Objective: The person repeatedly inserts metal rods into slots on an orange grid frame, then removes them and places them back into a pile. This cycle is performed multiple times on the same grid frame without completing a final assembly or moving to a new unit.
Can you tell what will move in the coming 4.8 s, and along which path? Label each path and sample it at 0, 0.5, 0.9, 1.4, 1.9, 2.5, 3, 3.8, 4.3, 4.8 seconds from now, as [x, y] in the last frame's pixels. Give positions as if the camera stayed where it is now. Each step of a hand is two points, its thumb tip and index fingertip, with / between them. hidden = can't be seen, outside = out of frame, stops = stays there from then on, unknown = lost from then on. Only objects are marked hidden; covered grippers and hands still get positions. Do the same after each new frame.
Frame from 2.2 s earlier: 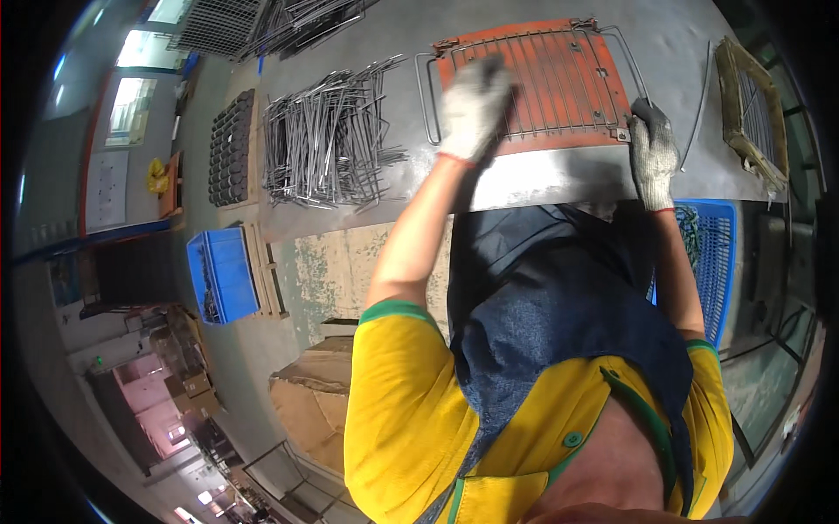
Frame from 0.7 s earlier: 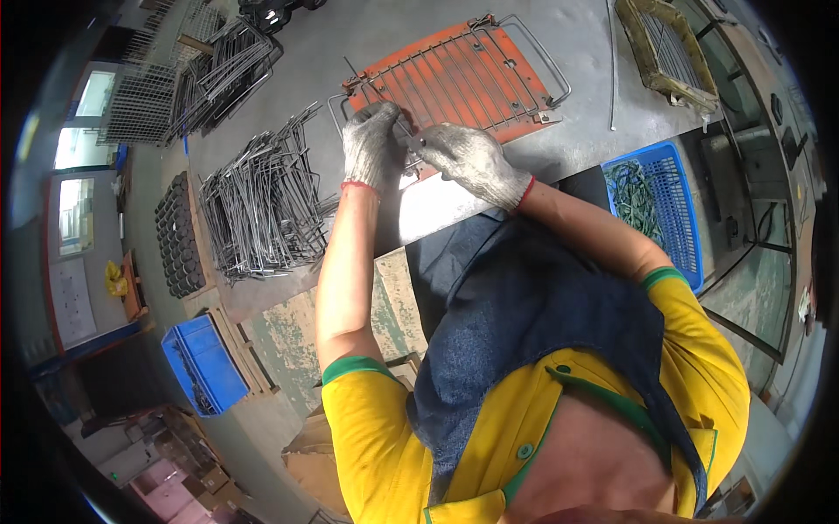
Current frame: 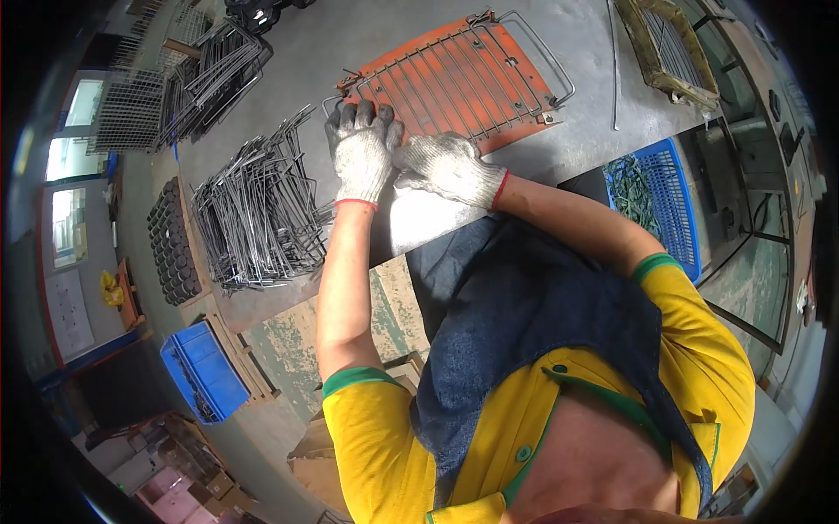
red-orange grid jig with metal clamps: [450, 92] [457, 89] [453, 91] outside outside stops
left hand: [397, 125]/[387, 114] [345, 128]/[329, 125] [378, 166]/[396, 180] [514, 48]/[517, 60] [399, 124]/[393, 119] [388, 101]/[382, 97] stops
right hand: [406, 178]/[403, 165] [431, 159]/[421, 143] [556, 131]/[554, 121] [553, 131]/[553, 122] [548, 85]/[548, 81] [556, 81]/[558, 79] [550, 85]/[550, 81] stops

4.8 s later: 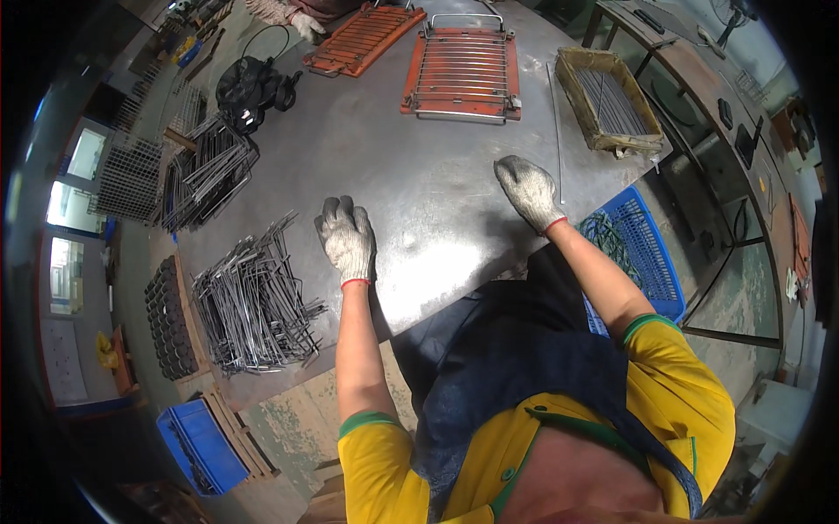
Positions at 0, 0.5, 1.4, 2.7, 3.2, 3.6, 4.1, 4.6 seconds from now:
orange grid jig with corner blocks: [366, 39] [366, 39] [398, 151] [412, 207] stops
bundle of straight metal rods: hidden hidden hidden [616, 75] [563, 113] [454, 218] [457, 219] [456, 232]
left hand: [358, 210]/[351, 205] [355, 152]/[333, 172] [358, 228]/[339, 220] [326, 269]/[334, 258] [357, 250]/[326, 245] [470, 229]/[468, 209] [468, 231]/[468, 209] [481, 241]/[479, 221]
right hand: [500, 171]/[501, 166] [501, 173]/[501, 166] [575, 99]/[580, 99] [611, 85]/[611, 93] [557, 110]/[545, 113] [471, 251]/[471, 239] [473, 246]/[461, 232] [488, 254]/[464, 251]

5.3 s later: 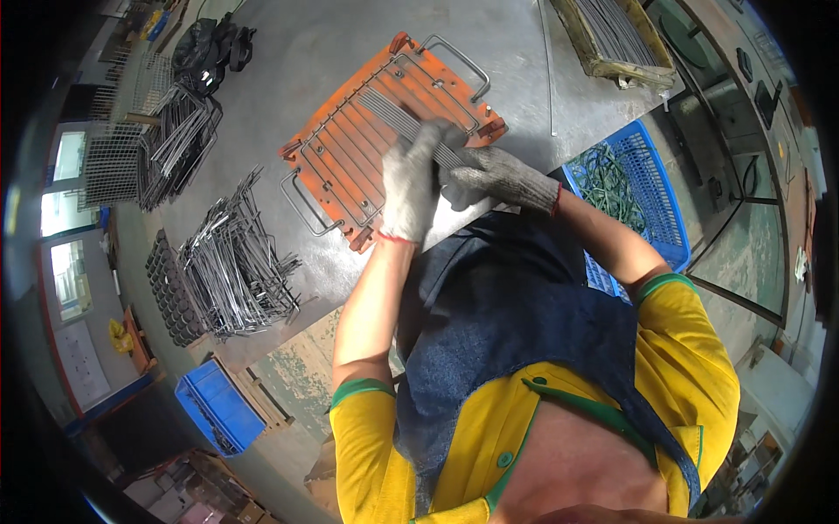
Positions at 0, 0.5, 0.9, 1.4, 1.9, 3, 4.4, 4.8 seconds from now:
bundle of straight metal rods: [410, 128] [411, 101] [413, 108] [422, 114] [395, 137] [390, 144] [387, 136] [387, 136]
left hand: [437, 130]/[453, 132] [406, 90]/[418, 99] [420, 93]/[407, 76] [443, 109]/[435, 80] [412, 135]/[404, 105] [388, 159]/[372, 126] [370, 174]/[354, 143] [370, 169]/[357, 145]
right hand: [453, 184]/[447, 180] [425, 142]/[414, 136] [430, 134]/[432, 139] [479, 87]/[478, 67] [479, 88]/[479, 71] [488, 73]/[483, 65] [610, 28]/[614, 30] outside

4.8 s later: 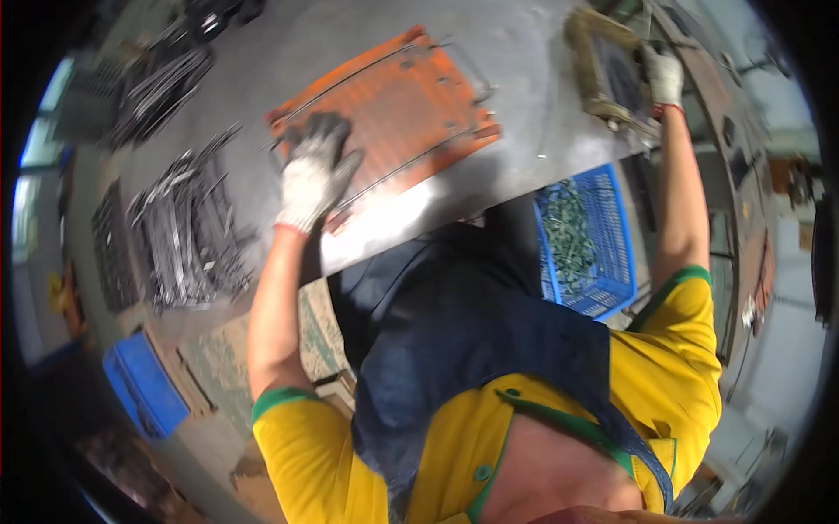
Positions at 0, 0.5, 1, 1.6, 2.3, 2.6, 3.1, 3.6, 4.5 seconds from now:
single straight metal rod: [649, 33] [336, 137] [325, 147] hidden hidden hidden hidden hidden hidden
bent metal rod: hidden hidden hidden hidden [182, 224] [171, 222] [299, 140] [433, 105] [429, 100]
left hand: [353, 153]/[345, 127] [323, 145]/[317, 128] [320, 142]/[320, 128] [254, 156]/[245, 146] [196, 222]/[188, 228] [178, 227]/[172, 228] [292, 123]/[300, 122] [433, 90]/[435, 98] [445, 93]/[425, 70]
right hand: [635, 46]/[634, 45] [349, 146]/[363, 154] [327, 135]/[342, 144] [491, 77]/[499, 62] [505, 87]/[498, 77] [501, 90]/[497, 81] [466, 124]/[464, 96] [458, 142]/[454, 135] [481, 129]/[479, 112]

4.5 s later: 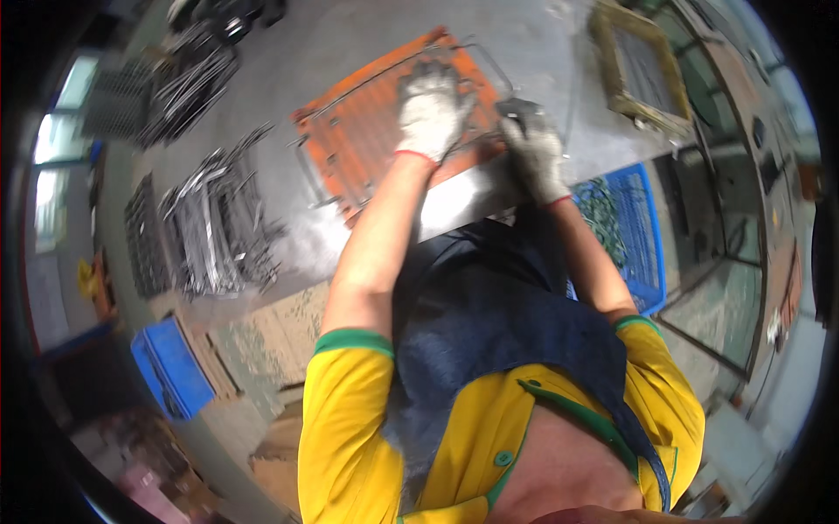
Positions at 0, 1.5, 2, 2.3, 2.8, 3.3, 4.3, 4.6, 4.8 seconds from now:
orange grid jig with corner blocks: [400, 127] [407, 124] [407, 124] [407, 124] [407, 124] [400, 125] [471, 0] outside outside
bundle of straight metal rods: [396, 127] [396, 127] [396, 127] [396, 127] [396, 127] [396, 127] outside outside outside
bent metal rod: hidden [268, 156] [354, 138] [351, 140] [342, 145] hidden hidden hidden hidden
left hand: [471, 91]/[451, 68] [234, 152]/[247, 142] [360, 143]/[357, 139] [360, 146]/[356, 141] [353, 153]/[345, 140] [349, 151]/[342, 136] [430, 59]/[446, 67] [275, 67]/[268, 73] [265, 78]/[279, 70]
right hand: [508, 128]/[506, 111] [423, 172]/[410, 157] [390, 206]/[384, 189] [384, 202]/[375, 190] [363, 210]/[367, 194] [366, 197]/[361, 186] [480, 179]/[479, 168] [476, 186]/[474, 171] [470, 187]/[469, 172]

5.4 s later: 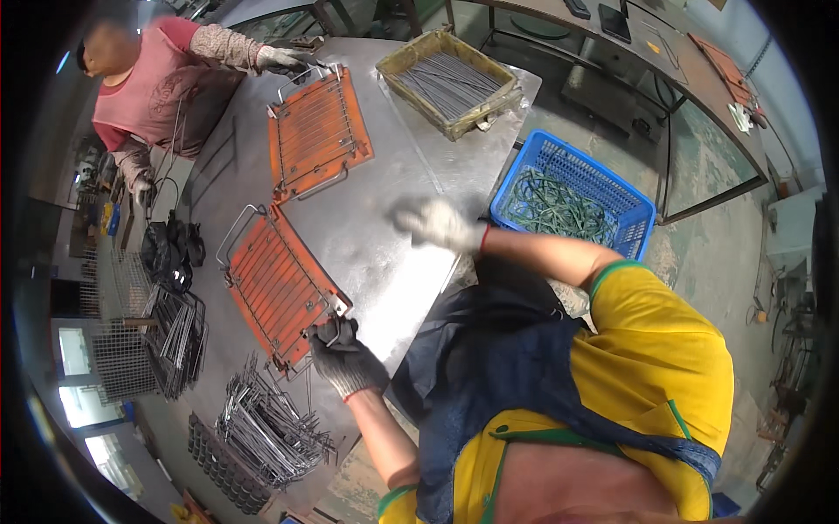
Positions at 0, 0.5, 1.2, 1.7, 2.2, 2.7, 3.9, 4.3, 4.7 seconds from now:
red-orange grid jig with metal clamps: [285, 287] [289, 286] [330, 273] stops
bundle of straight metal rods: hidden [445, 79] [485, 44] [476, 35] [459, 7] [445, 19] [398, 237] [397, 252] [375, 264]
left hand: [309, 333]/[320, 330] [301, 364]/[314, 355] [287, 374]/[287, 363] [317, 379]/[307, 382] [310, 396]/[307, 403] [285, 388]/[285, 394] [339, 306]/[314, 296] [406, 277]/[390, 258] [393, 285]/[370, 270]
right hand: [397, 219]/[392, 217] [441, 85]/[445, 84] [468, 44]/[465, 48] [463, 42]/[469, 45] [450, 17]/[449, 17] [426, 28]/[424, 27] [401, 258]/[393, 254] [411, 271]/[406, 262] [404, 278]/[402, 270]

